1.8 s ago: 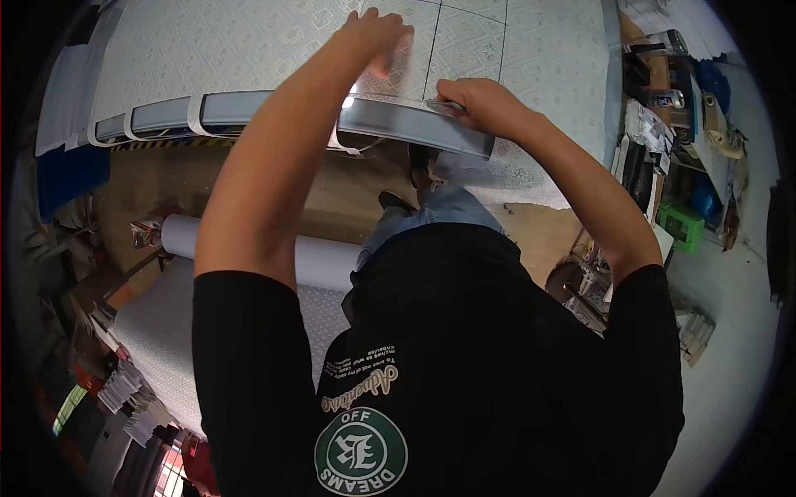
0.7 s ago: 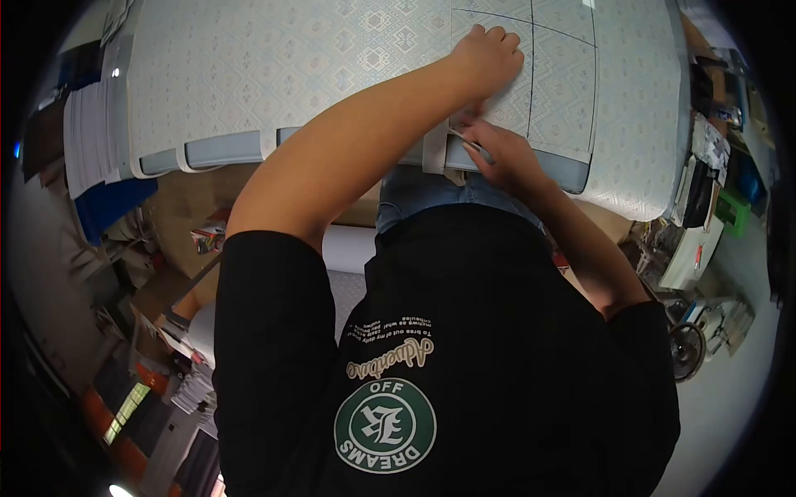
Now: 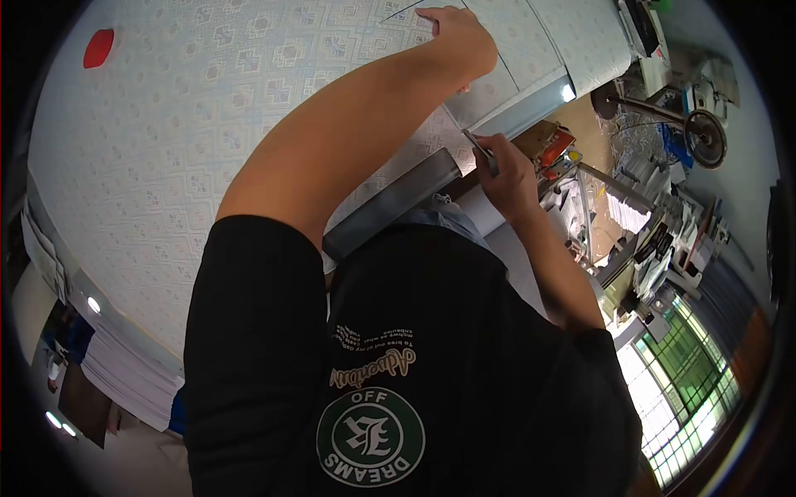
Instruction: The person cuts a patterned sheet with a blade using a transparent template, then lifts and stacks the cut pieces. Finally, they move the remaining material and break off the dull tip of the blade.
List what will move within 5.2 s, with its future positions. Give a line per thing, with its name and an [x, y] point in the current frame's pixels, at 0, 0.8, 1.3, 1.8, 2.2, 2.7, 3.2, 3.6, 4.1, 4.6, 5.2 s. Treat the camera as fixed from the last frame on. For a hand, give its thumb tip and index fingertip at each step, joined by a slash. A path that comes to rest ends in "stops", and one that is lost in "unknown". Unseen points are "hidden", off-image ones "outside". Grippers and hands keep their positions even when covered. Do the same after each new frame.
grey metal utility knife: [480, 149] [406, 43] outside outside [483, 14] [346, 99] [426, 96] [416, 127] stops
transparent template with black lines: [460, 10] [460, 10] [460, 10] [460, 10] [434, 2] [258, 83] [266, 107] [270, 103] [277, 90] stops
left hand: [449, 80]/[448, 52] outside outside outside outside [279, 169]/[239, 154] [325, 182]/[277, 179] [329, 233]/[290, 212] [331, 220]/[297, 202] [331, 221]/[299, 203] unknown
right hand: [475, 153]/[480, 144] [412, 62]/[421, 54] outside outside [456, 10]/outside [351, 121]/[342, 106] [427, 127]/[431, 107] [406, 164]/[413, 141] [404, 161]/[418, 137] stops

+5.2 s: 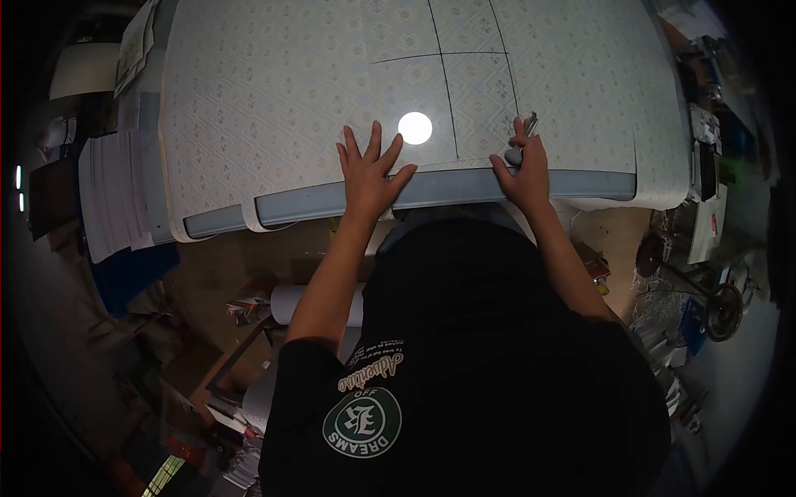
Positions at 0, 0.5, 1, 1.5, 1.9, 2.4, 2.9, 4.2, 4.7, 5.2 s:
grey metal utility knife: [521, 140] [520, 140] [519, 138] [518, 139] [519, 139] [521, 140] [523, 143] [523, 142] [537, 144] [568, 147]
right hand: [495, 158]/[514, 143] [492, 159]/[512, 143] [493, 159]/[512, 144] [494, 160]/[511, 143] [495, 159]/[511, 142] [495, 159]/[513, 143] [496, 160]/[515, 147] [496, 161]/[513, 146] [511, 156]/[526, 139] [554, 144]/[560, 138]

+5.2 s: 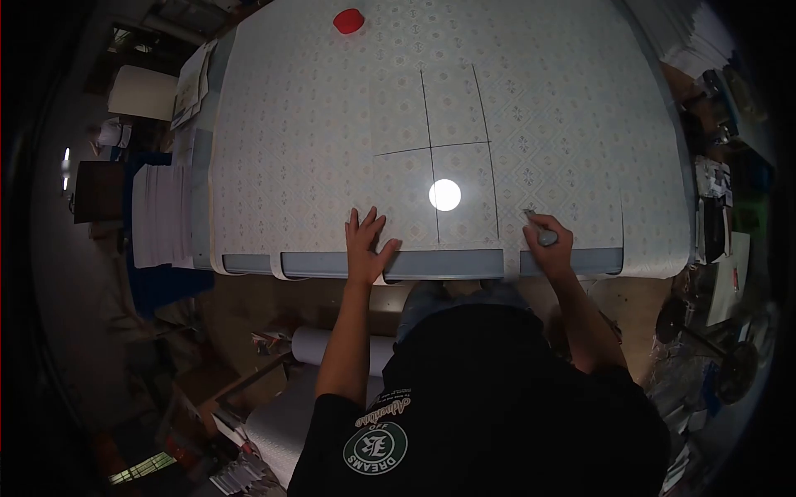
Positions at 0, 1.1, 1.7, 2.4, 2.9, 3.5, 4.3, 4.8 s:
grey metal utility knife: [540, 229] [512, 253] [515, 249] [512, 247] [509, 198] [494, 104] [485, 65] [485, 64]
left hand: [398, 245]/[385, 218] [378, 210]/[372, 193] [464, 183]/[465, 136] [474, 181]/[472, 121] [472, 174]/[472, 122] [469, 152]/[464, 98] [467, 147]/[463, 100] [485, 227]/[470, 184]
right hand: [525, 227]/[532, 221] [507, 251]/[514, 248] [508, 248]/[517, 245] [507, 250]/[515, 246] [503, 202]/[511, 199] [489, 107]/[497, 101] [479, 66]/[486, 61] [481, 59]/[488, 53]

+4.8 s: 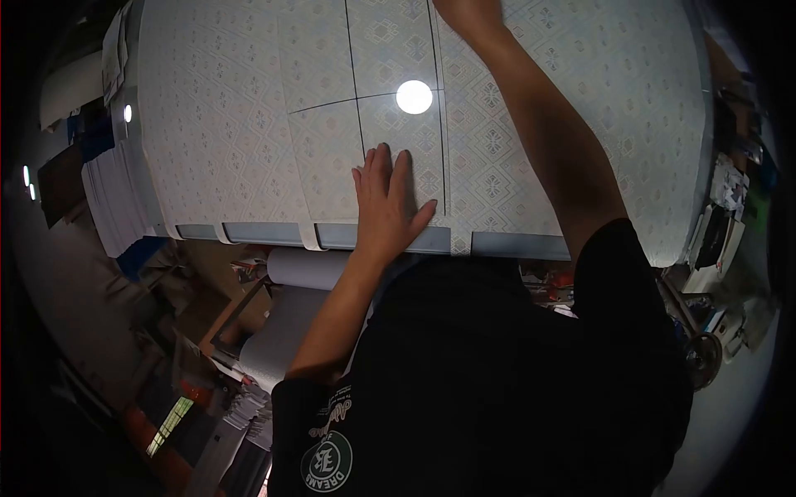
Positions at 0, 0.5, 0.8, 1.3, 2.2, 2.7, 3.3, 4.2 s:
grey metal utility knife: outside outside outside outside outside outside [449, 188] [466, 225]
left hand: [429, 204]/[407, 153] [446, 219]/[407, 165] [418, 178]/[388, 134] [373, 92]/[344, 23] [371, 90]/[342, 22] [375, 92]/[343, 24] [370, 168]/[341, 139] [371, 202]/[353, 152]
right hand: outside outside outside outside [289, 0]/outside [282, 7]/outside [445, 193]/[434, 185] [472, 231]/[460, 225]

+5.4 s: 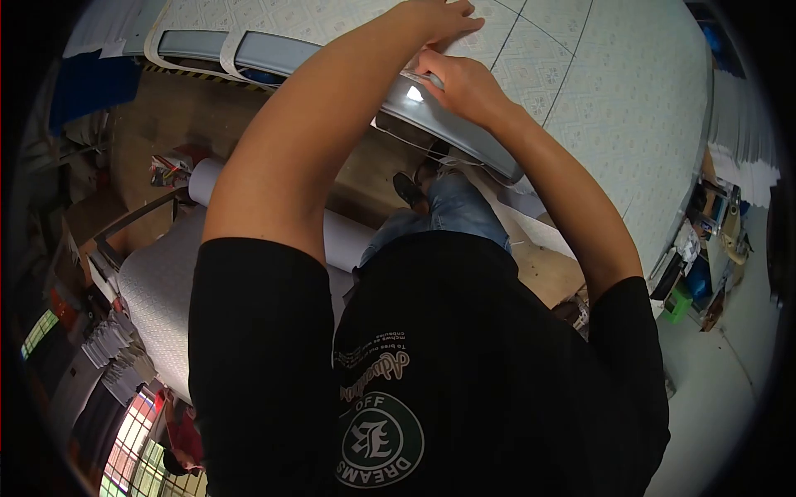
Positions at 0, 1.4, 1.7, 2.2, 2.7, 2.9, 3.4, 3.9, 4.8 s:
grey metal utility knife: [424, 78] [397, 86] [415, 47] outside outside outside outside outside [386, 21]
transparent template with black lines: [514, 15] [514, 15] [514, 15] [514, 15] [514, 15] [514, 15] [514, 15] outside outside
left hand: [444, 62]/[482, 24] [436, 58]/[479, 42] [443, 54]/[478, 44] [480, 4]/outside outside outside outside outside [287, 26]/outside
right hand: [428, 85]/[426, 70] [392, 85]/[403, 84] [411, 45]/[422, 44] outside outside outside outside outside [353, 47]/[378, 25]

